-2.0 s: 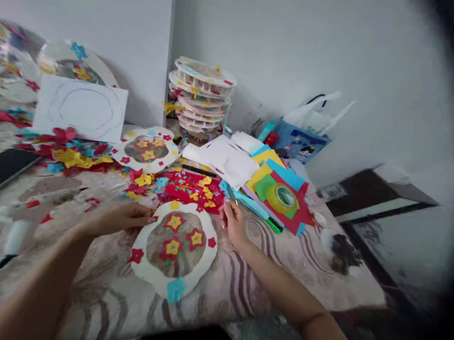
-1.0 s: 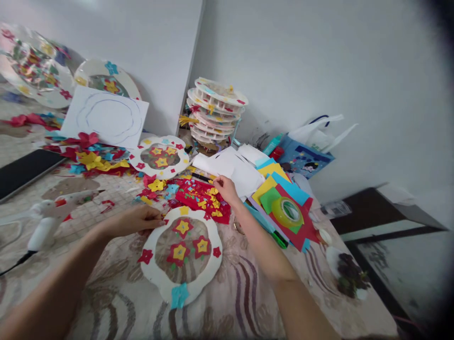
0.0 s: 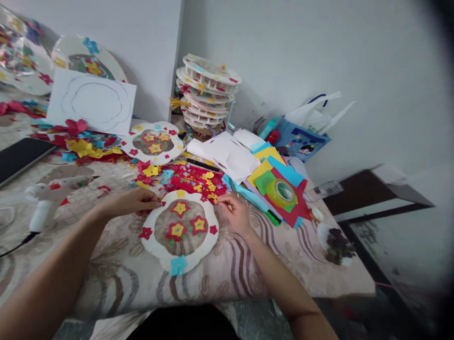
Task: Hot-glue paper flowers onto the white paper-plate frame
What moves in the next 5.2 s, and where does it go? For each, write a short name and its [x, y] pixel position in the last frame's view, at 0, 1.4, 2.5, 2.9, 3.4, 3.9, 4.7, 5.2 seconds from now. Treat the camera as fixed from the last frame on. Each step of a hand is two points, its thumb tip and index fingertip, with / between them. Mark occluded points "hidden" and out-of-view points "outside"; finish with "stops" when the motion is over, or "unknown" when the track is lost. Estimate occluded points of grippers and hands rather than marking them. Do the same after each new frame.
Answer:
white hot glue gun: [51, 195] [51, 195] [157, 200] [201, 205] [210, 209] [209, 207] [184, 206] [162, 204]
small yellow paper flower: [216, 199] [211, 217] [221, 204] [220, 204] [220, 205] [220, 205] [216, 209] [217, 209]
left hand: [163, 206]/[149, 213] [37, 239]/[12, 227] [164, 215]/[148, 221] [198, 216]/[190, 219] [204, 218]/[198, 216] [203, 217]/[196, 215] [182, 217]/[174, 220] [162, 218]/[152, 223]
right hand: [222, 204]/[218, 202] [218, 220]/[211, 222] [224, 207]/[224, 206] [224, 207]/[224, 207] [224, 207]/[224, 207] [225, 206]/[225, 207] [223, 214]/[217, 214] [223, 212]/[218, 211]

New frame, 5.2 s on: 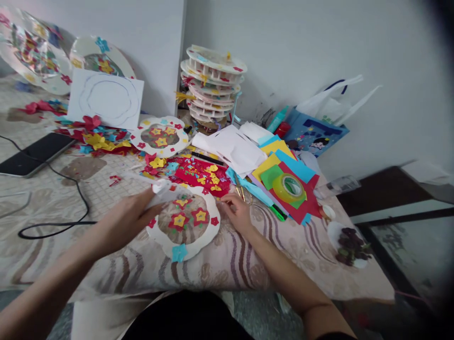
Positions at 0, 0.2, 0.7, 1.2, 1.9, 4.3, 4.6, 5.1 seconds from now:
white hot glue gun: [162, 192] [193, 198] [200, 198] [206, 199] [205, 200] [74, 186] [70, 186] [69, 186]
left hand: [163, 205]/[153, 209] [190, 208]/[185, 211] [193, 208]/[189, 210] [198, 207]/[193, 208] [196, 209]/[192, 208] [91, 197]/[77, 193] [90, 194]/[78, 194] [88, 198]/[67, 196]
right hand: [224, 203]/[219, 202] [227, 202]/[223, 200] [226, 206]/[223, 205] [225, 218]/[221, 216] [225, 217]/[220, 216] [225, 210]/[215, 205] [225, 209]/[216, 206] [223, 206]/[218, 201]

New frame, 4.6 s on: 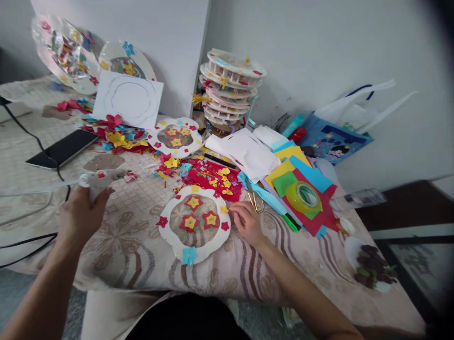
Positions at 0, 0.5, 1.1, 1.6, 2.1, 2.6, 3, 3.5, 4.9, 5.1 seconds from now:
left hand: [112, 190]/[101, 189] [108, 193]/[90, 189] [138, 222]/[125, 198] [207, 222]/[219, 217] [216, 227]/[218, 226] [216, 227]/[217, 227] [216, 227]/[218, 227] [209, 224]/[218, 224] [207, 222]/[215, 225] [194, 218]/[202, 220]

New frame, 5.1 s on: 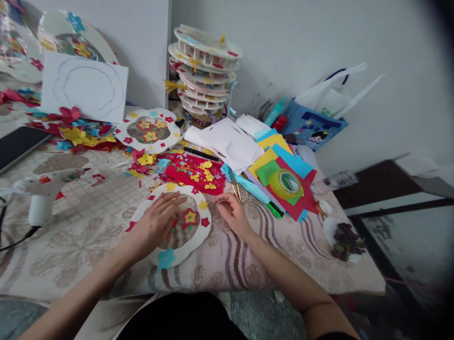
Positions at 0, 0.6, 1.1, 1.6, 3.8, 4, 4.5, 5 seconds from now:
left hand: [171, 218]/[181, 219] [121, 188]/[127, 184] [129, 170]/[134, 167] [120, 173]/[126, 169] [132, 177]/[135, 170] [133, 178]/[137, 173] [136, 181]/[139, 177] [132, 179]/[135, 173]
right hand: [219, 206]/[215, 201] [247, 191]/[246, 195] [264, 184]/[262, 188] [255, 188]/[255, 197] [240, 193]/[240, 188] [239, 194]/[237, 194] [234, 197]/[232, 199] [234, 199]/[229, 200]

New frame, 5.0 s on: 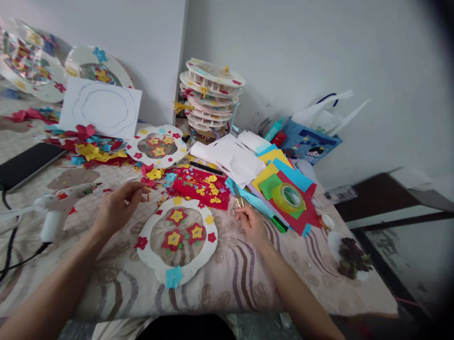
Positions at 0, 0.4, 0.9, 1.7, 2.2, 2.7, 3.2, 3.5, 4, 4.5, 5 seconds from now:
right hand: [240, 213]/[236, 214] [242, 212]/[240, 220] [237, 211]/[231, 208] [238, 208]/[233, 208] [242, 210]/[239, 214] [240, 208]/[239, 209] [236, 215]/[234, 217] [235, 216]/[233, 222] [234, 215]/[230, 211] [231, 217]/[231, 222] [235, 213]/[234, 220]

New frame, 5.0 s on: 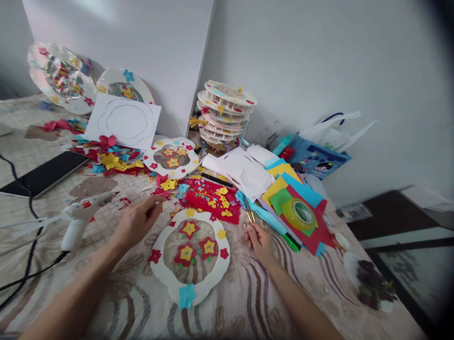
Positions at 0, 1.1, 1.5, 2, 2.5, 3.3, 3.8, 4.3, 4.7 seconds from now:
left hand: [161, 207]/[165, 202] [184, 238]/[190, 242] [176, 229]/[178, 241] [165, 215]/[173, 228] [169, 213]/[166, 227] [166, 215]/[166, 223] [194, 210]/[194, 215] [195, 213]/[194, 225] [194, 215]/[193, 225]
right hand: [249, 228]/[246, 236] [248, 250]/[250, 263] [247, 250]/[250, 260] [248, 250]/[250, 260] [248, 251]/[248, 253] [250, 248]/[252, 256] [215, 205]/[214, 212] [199, 205]/[198, 213] [197, 208]/[196, 215]

